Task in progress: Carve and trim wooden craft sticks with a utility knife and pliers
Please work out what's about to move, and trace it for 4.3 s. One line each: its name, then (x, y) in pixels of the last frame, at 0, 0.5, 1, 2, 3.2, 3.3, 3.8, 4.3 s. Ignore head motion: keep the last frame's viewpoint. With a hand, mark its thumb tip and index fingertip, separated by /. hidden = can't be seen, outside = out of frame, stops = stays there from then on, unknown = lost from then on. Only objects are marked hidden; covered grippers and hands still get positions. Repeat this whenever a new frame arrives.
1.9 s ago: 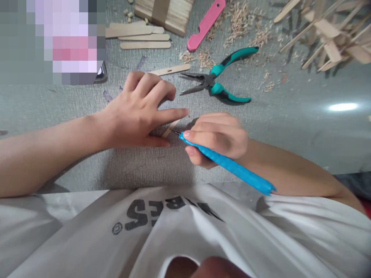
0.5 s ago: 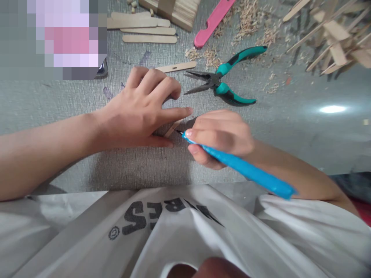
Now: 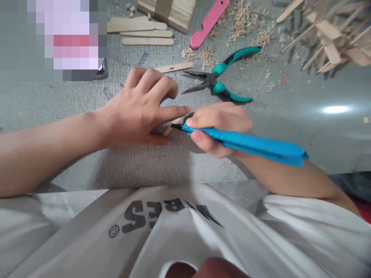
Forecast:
blue utility knife: (241, 142) (235, 155) (235, 153) (231, 160) (201, 172) (199, 173) (204, 173) (242, 149)
left hand: (171, 136)/(186, 109) (168, 135)/(185, 109) (168, 136)/(186, 109) (166, 138)/(185, 109) (171, 145)/(183, 106) (171, 145)/(183, 107) (170, 147)/(181, 108) (178, 130)/(168, 101)
right hand: (193, 136)/(188, 135) (196, 145)/(186, 142) (194, 142)/(185, 140) (184, 144)/(183, 143) unknown

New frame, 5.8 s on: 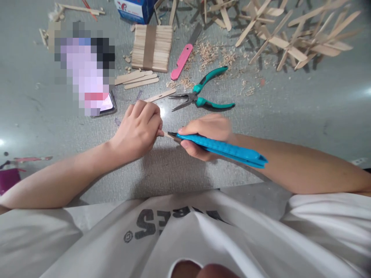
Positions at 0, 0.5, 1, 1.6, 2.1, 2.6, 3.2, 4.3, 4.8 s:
blue utility knife: (218, 148) (220, 148) (222, 142) (202, 155) (205, 164) (208, 161) (209, 153) (213, 150) (212, 148)
wooden craft stick: (168, 134) (171, 118) (168, 131) (164, 139) (161, 135) (165, 136) (166, 131) stops
left hand: (165, 129)/(158, 128) (154, 120)/(154, 127) (159, 121)/(141, 132) (162, 124)/(148, 131) (158, 117)/(150, 128) (163, 125)/(151, 132) (158, 126)/(156, 129) (157, 126)/(153, 133) (158, 125)/(153, 133)
right hand: (181, 141)/(176, 138) (184, 143)/(180, 139) (183, 138)/(179, 131) (172, 147)/(171, 140) (174, 159)/(173, 150) (175, 154)/(172, 146) (176, 144)/(172, 138) stops

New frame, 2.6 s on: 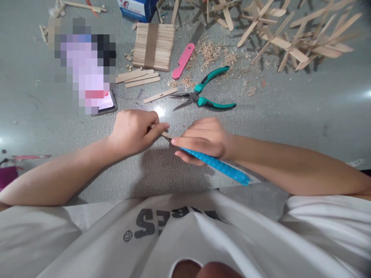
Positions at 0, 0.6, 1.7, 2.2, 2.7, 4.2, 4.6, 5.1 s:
blue utility knife: (209, 160) (210, 152) (214, 149) (213, 147) (211, 150) (218, 148) (214, 146) (213, 146)
right hand: (175, 153)/(173, 145) (177, 143)/(173, 137) (178, 143)/(171, 136) (178, 141)/(172, 135) (179, 142)/(170, 135) (181, 142)/(174, 133) (178, 145)/(172, 134) (178, 144)/(172, 132)

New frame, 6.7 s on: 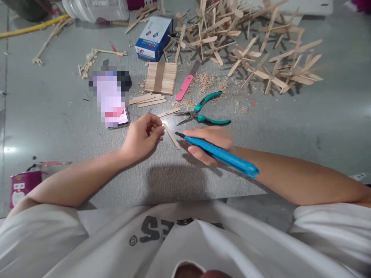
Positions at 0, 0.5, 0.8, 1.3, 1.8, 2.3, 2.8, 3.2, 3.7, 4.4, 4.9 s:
blue utility knife: (217, 153) (220, 146) (222, 146) (222, 146) (220, 149) (219, 151) (212, 161) (207, 164) (205, 165) (213, 165) (206, 164)
wooden craft stick: (172, 136) (172, 136) (172, 136) (173, 143) (174, 140) (167, 143) (169, 141) (169, 139) (173, 137) stops
left hand: (163, 130)/(159, 126) (160, 129)/(169, 112) (159, 122)/(156, 89) (159, 132)/(161, 133) (162, 133)/(163, 138) (155, 136)/(162, 138) (156, 134)/(160, 138) (156, 134)/(160, 137) (163, 140)/(164, 138) (163, 134)/(164, 142) (163, 134)/(168, 138)
right hand: (187, 149)/(179, 135) (188, 143)/(181, 130) (189, 143)/(182, 131) (189, 145)/(181, 133) (188, 146)/(179, 135) (188, 150)/(178, 139) (182, 156)/(175, 146) (180, 158)/(174, 149) (179, 159)/(174, 150) (185, 160)/(180, 151) (178, 157)/(179, 149)

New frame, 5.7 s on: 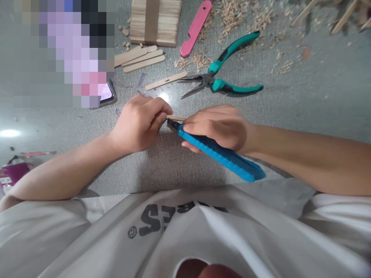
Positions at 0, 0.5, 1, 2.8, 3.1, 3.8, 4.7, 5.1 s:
blue utility knife: (214, 151) (211, 154) (209, 154) hidden (225, 150) (228, 152) (219, 155) (229, 161)
left hand: (164, 112)/(168, 118) (165, 113)/(168, 118) (165, 113)/(169, 120) (168, 116)/(172, 120) (168, 115)/(172, 122) (168, 116)/(172, 122) (166, 112)/(168, 120) (163, 112)/(157, 117)
right hand: (181, 143)/(182, 134) (180, 151)/(176, 135) (177, 143)/(172, 137) unknown

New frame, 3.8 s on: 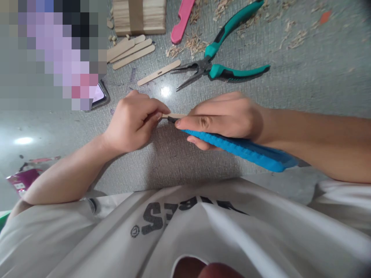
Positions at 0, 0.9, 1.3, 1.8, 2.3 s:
blue utility knife: (230, 145) (220, 149) (232, 155) (239, 129) (240, 126)
left hand: (163, 112)/(169, 118) (160, 108)/(164, 116) (158, 108)/(153, 114) (161, 110)/(156, 117) (160, 110)/(157, 116)
right hand: (184, 135)/(170, 133) (179, 137)/(182, 134) (190, 147)/(176, 139) (188, 132)/(174, 122) (187, 132)/(172, 119)

